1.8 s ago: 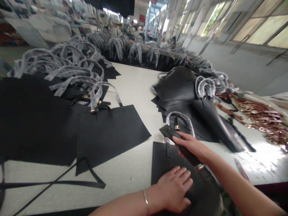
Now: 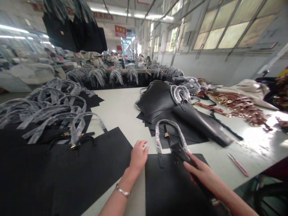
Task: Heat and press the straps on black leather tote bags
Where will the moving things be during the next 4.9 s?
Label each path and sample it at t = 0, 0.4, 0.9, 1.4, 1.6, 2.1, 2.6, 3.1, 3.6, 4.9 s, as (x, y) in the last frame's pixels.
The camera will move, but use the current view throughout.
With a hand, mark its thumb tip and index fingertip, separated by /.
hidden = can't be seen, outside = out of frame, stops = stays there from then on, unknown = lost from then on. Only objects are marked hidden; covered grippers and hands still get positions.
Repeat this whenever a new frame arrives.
black handheld tool with hose: (190, 168) (188, 167) (190, 165) (190, 181) (196, 188) (206, 194) (201, 194) (203, 194) (210, 193) (237, 208)
black tote panel with wrapped handle and buckle strap: (176, 186) (176, 186) (181, 188) (181, 200) (182, 203) (185, 212) (184, 208) (183, 209) (180, 204) hidden
left hand: (147, 146)/(148, 143) (169, 137)/(172, 138) (166, 145)/(166, 147) (167, 162)/(169, 164) (168, 164)/(169, 166) (169, 169)/(174, 174) (178, 179)/(177, 173) (178, 186)/(177, 169) (165, 173)/(165, 161) unknown
right hand: (184, 161)/(184, 153) (190, 172)/(192, 160) (189, 167)/(191, 157) (196, 186)/(187, 172) (194, 183)/(186, 170) (205, 189)/(197, 173) (204, 198)/(196, 180) (204, 190)/(195, 181) (207, 189)/(201, 184) (239, 204)/(230, 190)

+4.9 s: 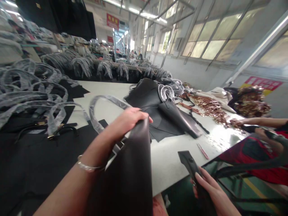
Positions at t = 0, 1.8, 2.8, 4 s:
black handheld tool with hose: (195, 176) (171, 143) (173, 168) (170, 183)
right hand: (196, 172)/(193, 166) (166, 133)/(167, 137) (167, 162)/(163, 159) (161, 182)/(156, 178)

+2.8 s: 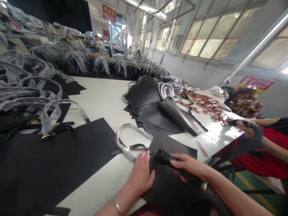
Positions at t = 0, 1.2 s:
black handheld tool with hose: (176, 167) (175, 183)
left hand: (152, 170)/(152, 155) (143, 159)/(148, 152)
right hand: (170, 161)/(165, 158) (166, 182)/(159, 178)

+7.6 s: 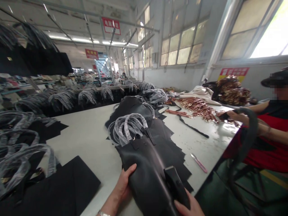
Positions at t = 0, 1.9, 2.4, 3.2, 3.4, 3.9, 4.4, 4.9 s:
black handheld tool with hose: hidden hidden outside outside (199, 213) (193, 194) (193, 188) (189, 181)
stack of black tote panels with wrapped handles: (151, 171) (125, 189) stops
left hand: (135, 165)/(137, 162) (178, 184)/(182, 172) (164, 180)/(165, 166) (163, 183)/(165, 172) (162, 186)/(164, 174) (162, 188)/(164, 179) (163, 190)/(163, 181) (165, 178)/(165, 169)

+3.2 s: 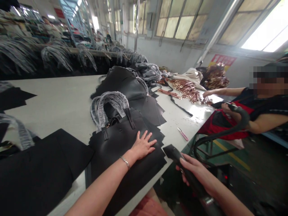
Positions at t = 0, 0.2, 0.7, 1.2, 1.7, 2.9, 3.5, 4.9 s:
black handheld tool with hose: (185, 172) (183, 165) (180, 154) (180, 151) (178, 146) (185, 150) (187, 154) (171, 144)
left hand: (154, 148)/(156, 141) (154, 151)/(155, 143) (154, 152)/(156, 146) (155, 154)/(155, 148) (157, 145)/(157, 138) (159, 140)/(159, 141) (163, 138)/(161, 140) (152, 143)/(153, 137)
right hand: (179, 160)/(176, 155) (176, 153)/(173, 151) (174, 143)/(173, 144) (174, 141)/(173, 143) (170, 136)/(169, 139) (184, 145)/(182, 143) (187, 152)/(186, 150) (165, 135)/(164, 137)

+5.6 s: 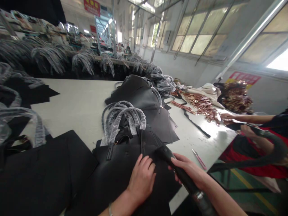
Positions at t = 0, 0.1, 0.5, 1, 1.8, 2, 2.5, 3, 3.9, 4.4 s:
black handheld tool with hose: (178, 169) (174, 166) (161, 140) (160, 134) (163, 138) (162, 135) (166, 150) (173, 168) (182, 172) (159, 173)
stack of black tote panels with wrapped handles: (126, 180) (126, 180) (126, 180) (126, 180) (126, 180) (126, 180) (126, 180) (132, 183) (134, 186) (129, 193)
left hand: (155, 172)/(158, 167) (150, 175)/(153, 163) (148, 176)/(152, 162) (151, 176)/(151, 162) (150, 176)/(152, 162) (147, 175)/(152, 162) (149, 175)/(152, 162) (168, 183)/(168, 169) (165, 175)/(167, 165) (140, 186)/(144, 174)
right hand: (170, 157)/(168, 156) (166, 154)/(165, 154) (155, 131)/(156, 134) (156, 125)/(156, 129) (156, 130)/(156, 133) (157, 129)/(156, 131) (161, 141)/(158, 140) (163, 155)/(159, 157) (176, 163)/(171, 155) (152, 164)/(147, 157)

